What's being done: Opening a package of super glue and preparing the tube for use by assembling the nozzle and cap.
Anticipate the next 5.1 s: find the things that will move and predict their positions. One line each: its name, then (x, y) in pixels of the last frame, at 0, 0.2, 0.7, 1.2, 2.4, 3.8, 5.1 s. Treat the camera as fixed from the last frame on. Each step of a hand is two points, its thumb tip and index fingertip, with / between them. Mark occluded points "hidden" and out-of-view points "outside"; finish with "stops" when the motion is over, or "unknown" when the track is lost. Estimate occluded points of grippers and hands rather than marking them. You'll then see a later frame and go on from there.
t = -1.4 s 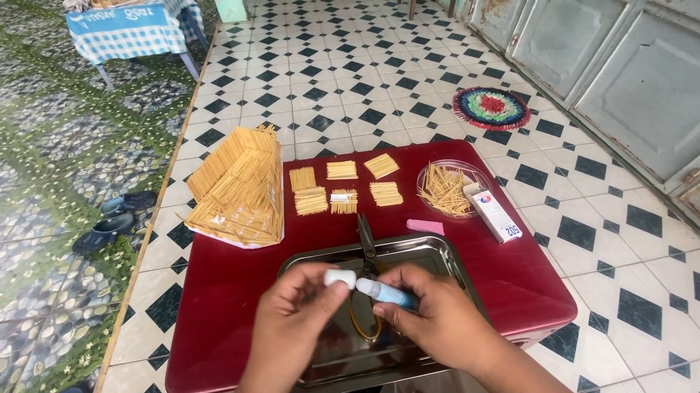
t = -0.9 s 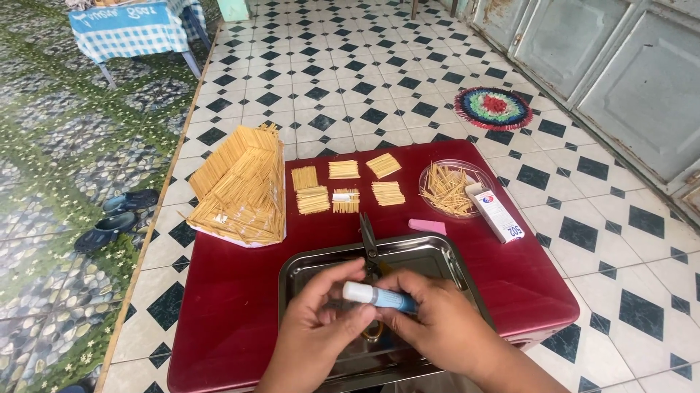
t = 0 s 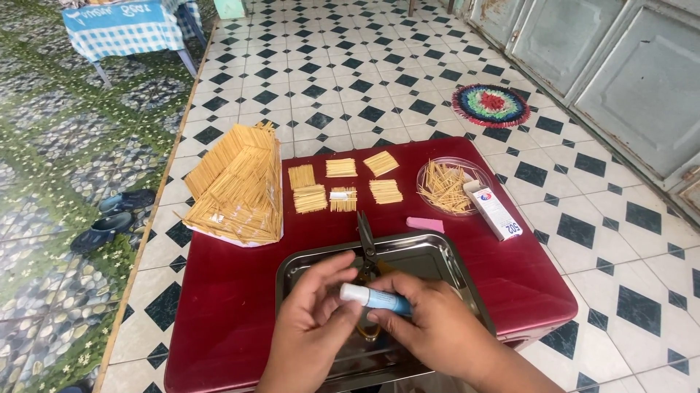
blue and white glue tube: (386, 301) (385, 302) (399, 293) (491, 216) (484, 216) stops
white glue cap: (353, 294) (351, 293) (372, 280) (505, 198) (493, 199) stops
white 502 super glue box: (495, 213) (495, 213) (495, 213) (495, 213) (523, 198) (515, 208) (505, 218)
left hand: (361, 305)/(352, 258) (362, 296)/(355, 286) (337, 289)/(331, 264) (317, 280)/(314, 269) (317, 282)/(317, 272) (320, 283)/(322, 274) (307, 275)/(305, 263)
right hand: (374, 319)/(369, 295) (372, 320)/(370, 297) (380, 312)/(375, 296) (488, 216)/(486, 221) (505, 214)/(524, 207) (496, 229)/(502, 214) (530, 263)/(528, 279)

